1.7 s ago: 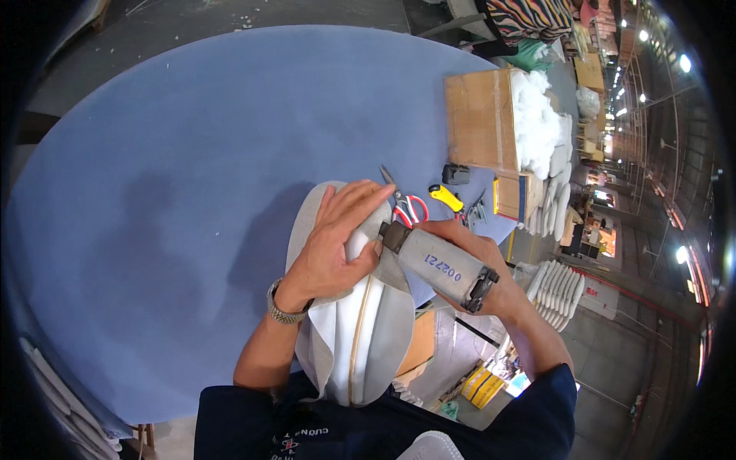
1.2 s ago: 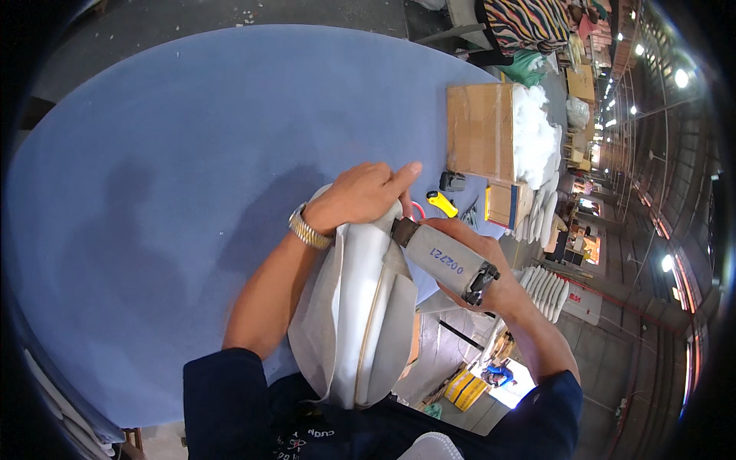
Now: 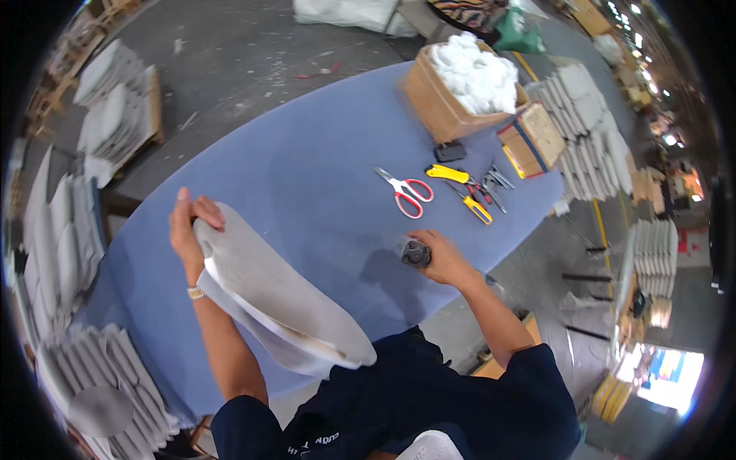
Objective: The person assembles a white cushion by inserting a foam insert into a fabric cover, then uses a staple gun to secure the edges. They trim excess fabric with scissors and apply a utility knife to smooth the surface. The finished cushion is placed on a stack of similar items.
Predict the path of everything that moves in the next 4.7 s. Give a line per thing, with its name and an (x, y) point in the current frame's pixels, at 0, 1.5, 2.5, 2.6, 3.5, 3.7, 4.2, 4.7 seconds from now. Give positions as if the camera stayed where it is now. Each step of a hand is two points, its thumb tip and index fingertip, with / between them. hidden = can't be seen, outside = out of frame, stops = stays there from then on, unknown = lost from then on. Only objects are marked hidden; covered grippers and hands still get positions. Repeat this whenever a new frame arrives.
light grey fabric-covered cushion: (279, 297) (371, 369) (373, 253) (359, 276) (362, 352) (360, 353) (356, 348) (363, 335)
silver pneumatic staple gun: (413, 253) (446, 261) stops
yellow-handled screwdriver: (473, 205) (473, 205) (473, 205) (473, 205) (440, 207) (451, 177) (397, 235) (423, 180)
left hand: (182, 193)/(212, 225) (344, 328)/(354, 322) (373, 352)/(339, 345) (360, 382)/(325, 376) (397, 285)/(354, 280) (393, 285)/(352, 281) (388, 287)/(349, 281) (388, 291)/(353, 285)
right hand: (416, 266)/(409, 232) (397, 369)/(350, 291) (421, 157)/(382, 169) (399, 202)/(383, 195) (438, 208)/(434, 200) (446, 175)/(437, 167) (384, 254)/(374, 244) (411, 182)/(395, 183)

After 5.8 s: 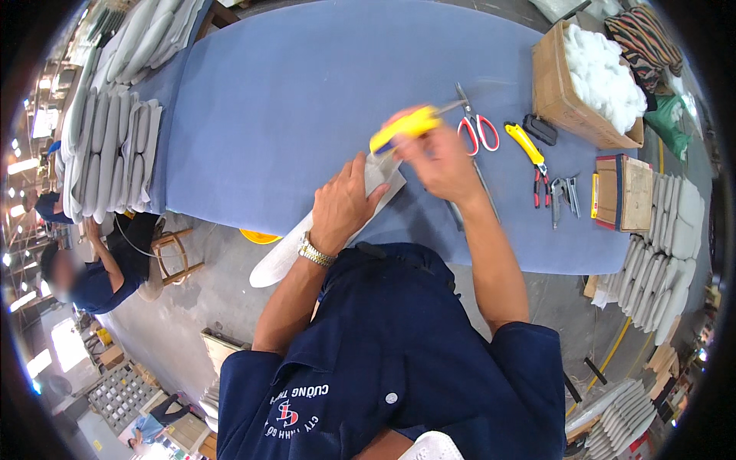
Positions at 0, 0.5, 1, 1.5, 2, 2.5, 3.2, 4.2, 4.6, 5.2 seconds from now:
light grey fabric-covered cushion: (328, 216) (328, 212) (333, 211) (333, 210) (335, 198) (325, 194) (318, 163) (354, 163) (366, 161) (364, 163)
silver pneumatic staple gun: (466, 207) (466, 207) (466, 207) (462, 185) (459, 187) (456, 187) (462, 195) stops
yellow-handled screwdriver: (416, 124) (465, 113) (497, 159) (503, 178) stops
left hand: (388, 188)/(362, 155) (383, 185)/(359, 153) (381, 187)/(358, 152) (376, 184)/(354, 149) (300, 256)/(280, 218) (289, 242)/(277, 208) (285, 200)/(274, 162) (283, 231)/(286, 196) (305, 223)/(302, 169) (357, 171)/(356, 116)
right hand: (393, 139)/(391, 128) (445, 114)/(438, 105) (487, 157)/(495, 163) (452, 198)/(464, 176) (446, 202)/(460, 176) (456, 199)/(472, 176) (383, 217)/(398, 209) (405, 169)/(409, 165) (425, 136)/(424, 132) (423, 132)/(413, 144)

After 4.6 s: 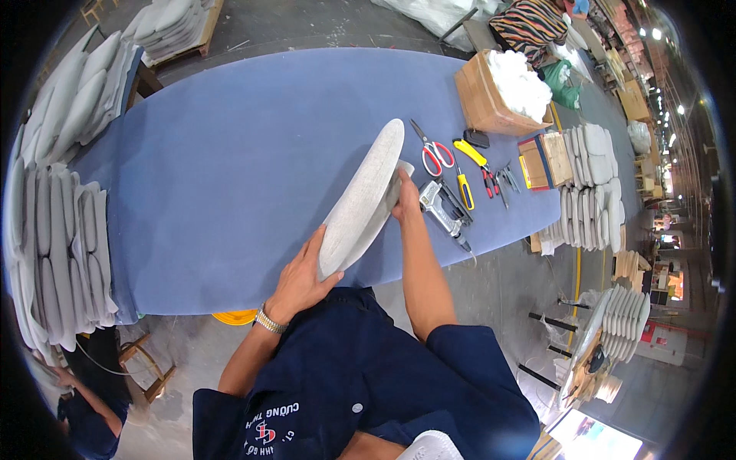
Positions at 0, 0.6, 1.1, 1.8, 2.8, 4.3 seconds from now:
light grey fabric-covered cushion: (362, 205) (360, 208) (342, 214) (357, 205) (355, 206) (315, 193)
left hand: (341, 275)/(320, 225) (374, 213)/(355, 165) (378, 169)/(356, 135) (333, 274)/(313, 225) (326, 280)/(306, 235) (274, 232)/(286, 231)
right hand: (395, 172)/(389, 169) (392, 169)/(382, 182) (393, 169)/(384, 179) (384, 189)/(371, 196) (389, 189)/(373, 197) (342, 223)/(341, 213)

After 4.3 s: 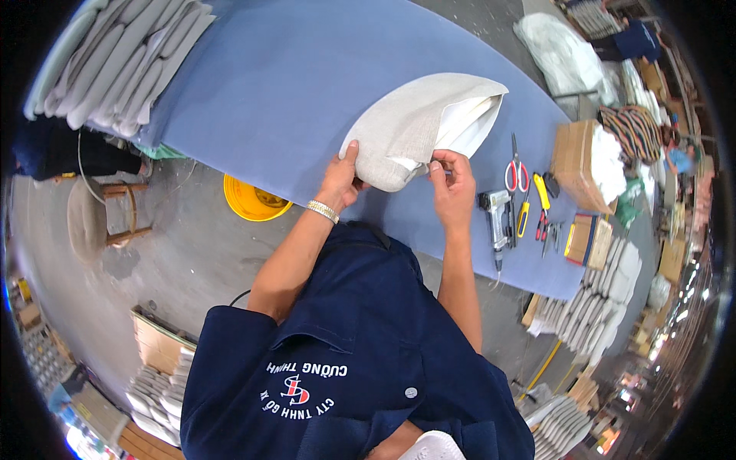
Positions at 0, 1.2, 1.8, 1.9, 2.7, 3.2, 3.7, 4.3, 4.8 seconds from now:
light grey fabric-covered cushion: (416, 127) (421, 209) (438, 185) (425, 200) (457, 223) (448, 230) (440, 229) (441, 217) (453, 219)
red and white handled scissors: (515, 168) (515, 168) (515, 168) (515, 168) (517, 191) (487, 194) (482, 182) (483, 174) (508, 217)
left hand: (354, 140)/(359, 149) (414, 241)/(449, 190) (422, 218)/(416, 175) (430, 215)/(418, 169) (445, 213)/(474, 198) (461, 203)/(475, 196) (461, 184)/(470, 175) (471, 161)/(471, 152) (473, 165)/(480, 156)
right hand: (433, 161)/(435, 154) (442, 239)/(435, 194) (510, 206)/(514, 197) (513, 186)/(519, 177) (510, 187)/(507, 171) (479, 192)/(476, 185) (474, 179)/(475, 173) (478, 169)/(475, 166) (515, 207)/(490, 206)

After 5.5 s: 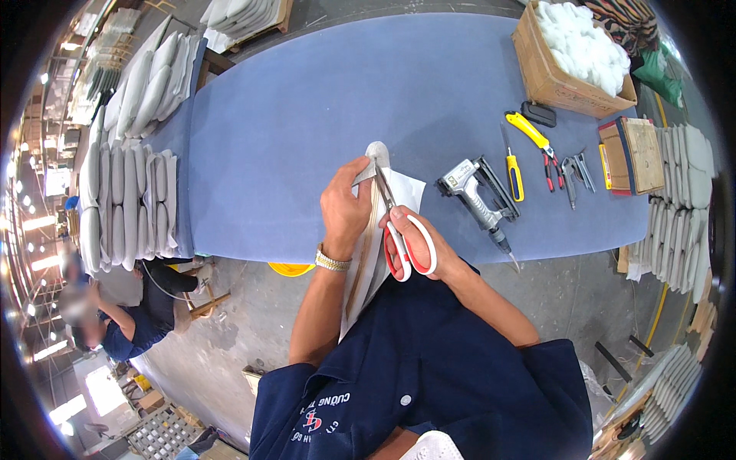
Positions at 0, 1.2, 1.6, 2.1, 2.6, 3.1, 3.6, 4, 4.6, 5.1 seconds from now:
light grey fabric-covered cushion: (370, 239) (369, 248) (370, 243) (372, 242) (370, 243) (370, 240) (344, 217) (306, 188) (301, 214) (284, 183)
red and white handled scissors: (399, 225) (394, 229) (395, 224) (396, 224) (398, 223) (420, 234) (476, 213) (427, 152) (296, 250) (276, 244)
left hand: (365, 177)/(364, 161) (376, 184)/(376, 176) (380, 180)/(380, 170) (378, 178)/(379, 170) (370, 173)/(372, 165) (364, 127)/(381, 141) (311, 102)/(334, 139) (201, 240)/(238, 225) (265, 268)/(283, 253) (245, 209)/(264, 208)
right hand: (396, 206)/(382, 229) (393, 207)/(377, 234) (389, 204)/(384, 230) (389, 206)/(382, 229) (394, 202)/(379, 224) (416, 218)/(401, 234) (483, 196)/(457, 202) (392, 177)/(397, 140) (297, 266)/(287, 239) (277, 248)/(269, 224)

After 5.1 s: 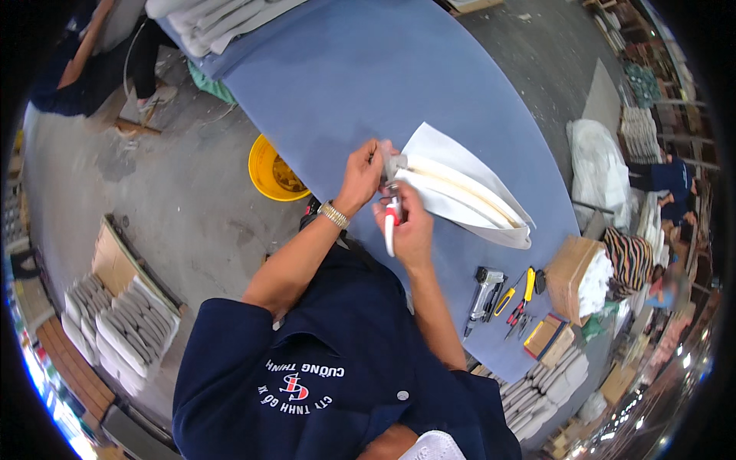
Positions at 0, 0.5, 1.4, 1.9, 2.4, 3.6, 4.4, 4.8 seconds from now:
light grey fabric-covered cushion: (460, 190) (440, 222) (437, 205) (437, 203) (445, 201) (447, 198) stops
red and white handled scissors: (392, 214) (434, 258) (447, 241) (443, 228) (435, 236) (433, 217) stops
left hand: (388, 145)/(393, 160) (380, 219)/(391, 180) (386, 219)/(402, 176) (387, 216)/(402, 175) (387, 196)/(406, 172) (381, 168)/(375, 167) (376, 164)/(389, 173) (372, 162)/(384, 172)
right hand: (377, 210)/(394, 185) (416, 267)/(435, 247) (431, 255)/(447, 231) (431, 247)/(440, 221) (423, 251)/(434, 227) (427, 233)/(439, 207) (424, 225)/(433, 201) (426, 224)/(432, 200)

